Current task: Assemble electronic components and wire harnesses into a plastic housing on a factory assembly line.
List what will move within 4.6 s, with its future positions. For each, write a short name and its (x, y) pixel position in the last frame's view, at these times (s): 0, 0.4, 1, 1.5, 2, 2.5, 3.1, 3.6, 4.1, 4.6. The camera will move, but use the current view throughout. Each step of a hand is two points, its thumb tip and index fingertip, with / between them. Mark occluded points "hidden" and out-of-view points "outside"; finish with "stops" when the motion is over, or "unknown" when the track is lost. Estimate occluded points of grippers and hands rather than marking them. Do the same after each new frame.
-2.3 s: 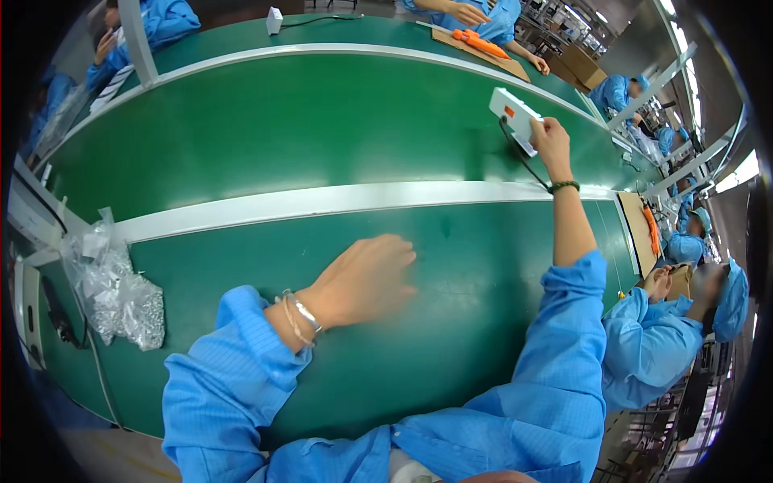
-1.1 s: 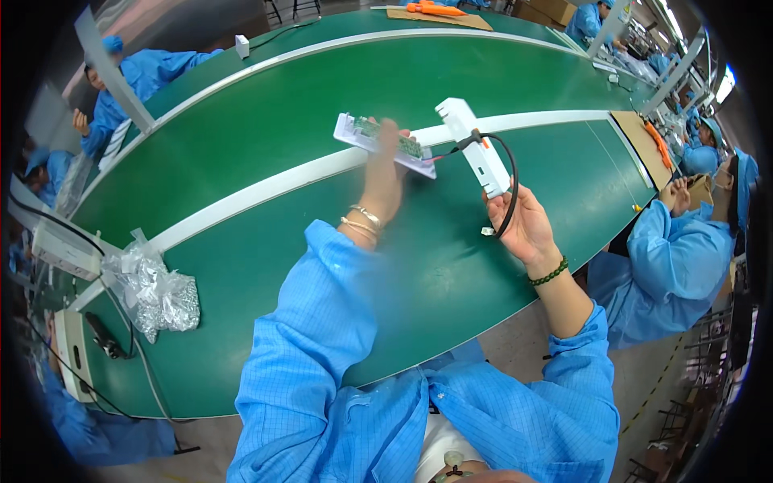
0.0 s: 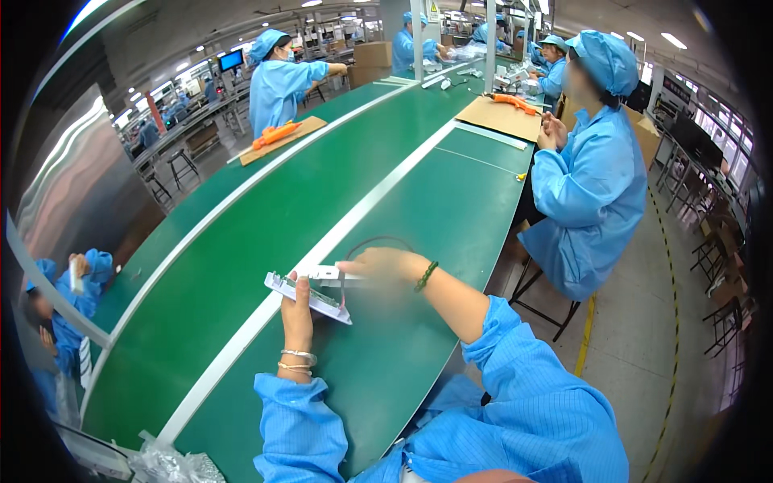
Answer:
white plastic housing with black cable: (338, 275) (331, 264) (311, 269) (304, 273) (306, 283) (294, 273) (271, 276) (282, 271) (292, 258) (289, 261)
white cover with fitted circuit board: (308, 297) (296, 295) (279, 284) (270, 287) (271, 292) (255, 282) (259, 289) (268, 283) (274, 276) (278, 274)
left hand: (297, 277)/(295, 273) (285, 278)/(291, 271) (298, 271)/(282, 257) (283, 272)/(273, 254) (283, 278)/(273, 261) (223, 269)/(244, 249) (233, 271)/(256, 241) (240, 265)/(253, 244) (253, 262)/(276, 248) (278, 278)/(274, 252)
right hand: (343, 274)/(359, 275) (338, 246)/(326, 249) (322, 254)/(318, 257) (316, 258)/(313, 261) (318, 260)/(313, 265) (296, 276)/(292, 222) (267, 278)/(269, 229) (278, 270)/(278, 221) (290, 252)/(283, 220) (285, 262)/(287, 219)

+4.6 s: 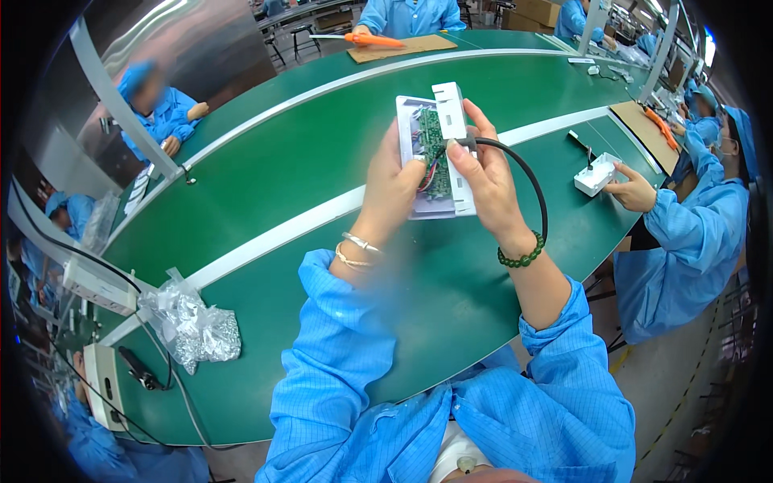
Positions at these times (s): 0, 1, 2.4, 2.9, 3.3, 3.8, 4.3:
left hand: (425, 161)/(429, 133) (433, 149)/(422, 115) (412, 136)/(416, 118) (412, 136)/(415, 115) (414, 135)/(415, 114) (417, 132)/(418, 115) (431, 132)/(418, 108)
right hand: (453, 146)/(461, 107) (453, 139)/(463, 100) (441, 152)/(450, 109) (444, 158)/(458, 104) (442, 154)/(451, 110) stops

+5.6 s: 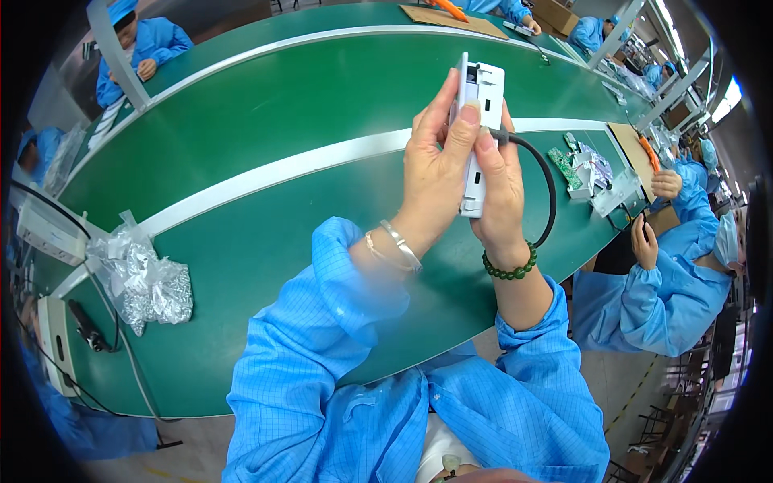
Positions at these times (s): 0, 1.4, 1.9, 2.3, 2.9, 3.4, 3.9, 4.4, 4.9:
white plastic housing with black cable: (484, 140) (390, 138) (446, 199) (468, 178) (458, 155) (402, 165) (403, 159) (250, 96) (221, 100)
white cover with fitted circuit board: (465, 135) (405, 138) (461, 209) (476, 181) (461, 156) (397, 183) (423, 157) (272, 97) hidden
left hand: (472, 111)/(457, 79) (449, 208)/(428, 114) (472, 271)/(472, 177) (455, 241)/(460, 182) (447, 219)/(439, 172) (422, 205)/(402, 178) (416, 206)/(402, 165) (252, 94)/(235, 93) (316, 124)/(303, 96)
right hand: (489, 135)/(486, 95) (492, 205)/(482, 168) (521, 134)/(473, 163) (543, 115)/(504, 130) (556, 100)/(500, 99) (400, 116)/(408, 140) (503, 108)/(471, 114) (605, 141)/(601, 141) (609, 178)/(607, 175)

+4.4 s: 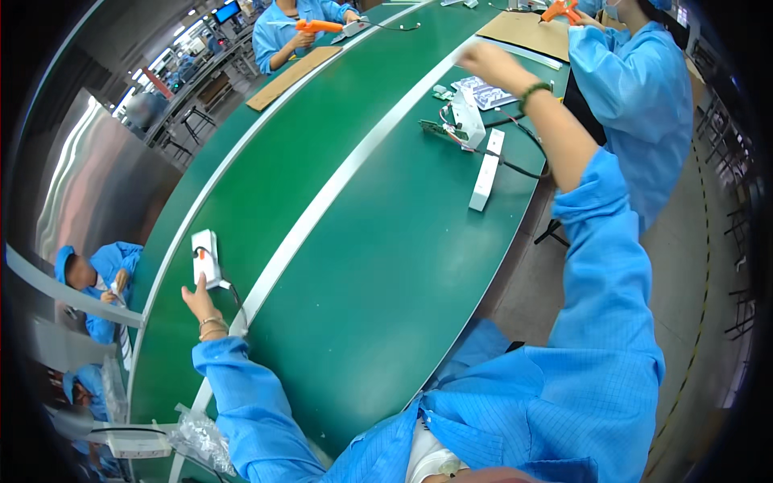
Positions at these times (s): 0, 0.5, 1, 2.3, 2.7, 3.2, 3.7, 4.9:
white plastic housing with black cable: (207, 258) (190, 275) stops
white plastic cover with button cutouts: (488, 94) (494, 86) (341, 251) (269, 346) (267, 357) (275, 348) (272, 343) (305, 328)
white plastic housing with black cable: (487, 170) (487, 170) (487, 170) (374, 293) (352, 319) (340, 317) (332, 316) (336, 322)
green circuit board with wires: (440, 130) (440, 130) (440, 130) (335, 307) (312, 329) (319, 359) (315, 353) (312, 359)
left hand: (200, 268)/(190, 272) (242, 269)/(221, 255) (298, 232)/(362, 209) (247, 322)/(276, 299) (233, 330)/(263, 306) (260, 313)/(280, 308) (267, 304)/(281, 296) (302, 317)/(305, 311)
right hand: (467, 67)/(468, 68) (514, 86)/(512, 85) (386, 255)/(380, 249) (342, 270)/(338, 266) (319, 304)/(319, 298) (316, 329)/(318, 323) (318, 317)/(318, 311) (315, 301)/(314, 296)

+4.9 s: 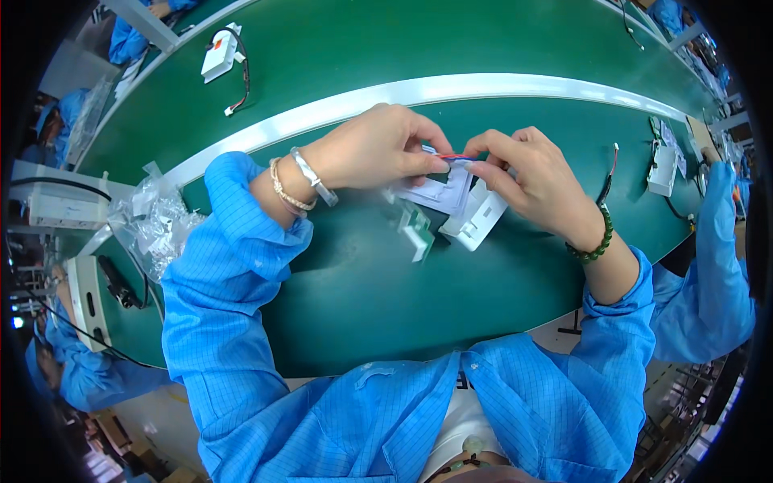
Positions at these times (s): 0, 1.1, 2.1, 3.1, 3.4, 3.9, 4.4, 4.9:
white plastic cover with button cutouts: (432, 185) (436, 177) (436, 177) (436, 177) (448, 169) (423, 180) (438, 162) (477, 173)
white plastic housing with black cable: (479, 210) (481, 249) (481, 249) (481, 249) (501, 231) (511, 179) (537, 149) (596, 182)
green circuit board with wires: (414, 229) (399, 230) (399, 230) (399, 230) (399, 230) (459, 246) (471, 233) (511, 242)
left hand: (441, 171)/(439, 164) (443, 184)/(444, 180) (440, 192)/(445, 193) (436, 199)/(436, 196) (452, 186)/(451, 162) (435, 123)/(478, 162) (432, 83)/(495, 127) (468, 73)/(536, 134)
right hand: (477, 169)/(475, 161) (480, 193)/(484, 187) (475, 198)/(484, 207) (482, 209)/(474, 209) (489, 192)/(486, 189) (494, 143)/(489, 138) (504, 261)/(458, 250) (579, 229)/(532, 208)

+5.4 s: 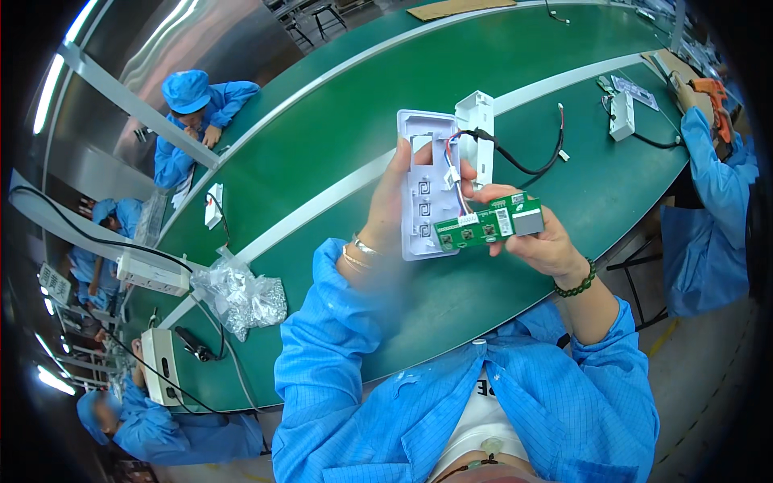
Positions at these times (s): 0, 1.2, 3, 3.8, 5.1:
white plastic housing with black cable: (476, 138) (469, 112) (457, 110) (448, 108) (460, 113)
green circuit board with wires: (489, 223) (463, 184) (462, 180) (457, 186) (457, 185)
left hand: (399, 136)/(459, 145) (396, 156)/(457, 129) (411, 171)/(463, 137) (417, 179)/(468, 141) (406, 181)/(461, 134)
right hand: (511, 244)/(483, 197) (458, 206)/(469, 167) (458, 200)/(465, 158) (459, 208)/(466, 149) (462, 216)/(465, 162)

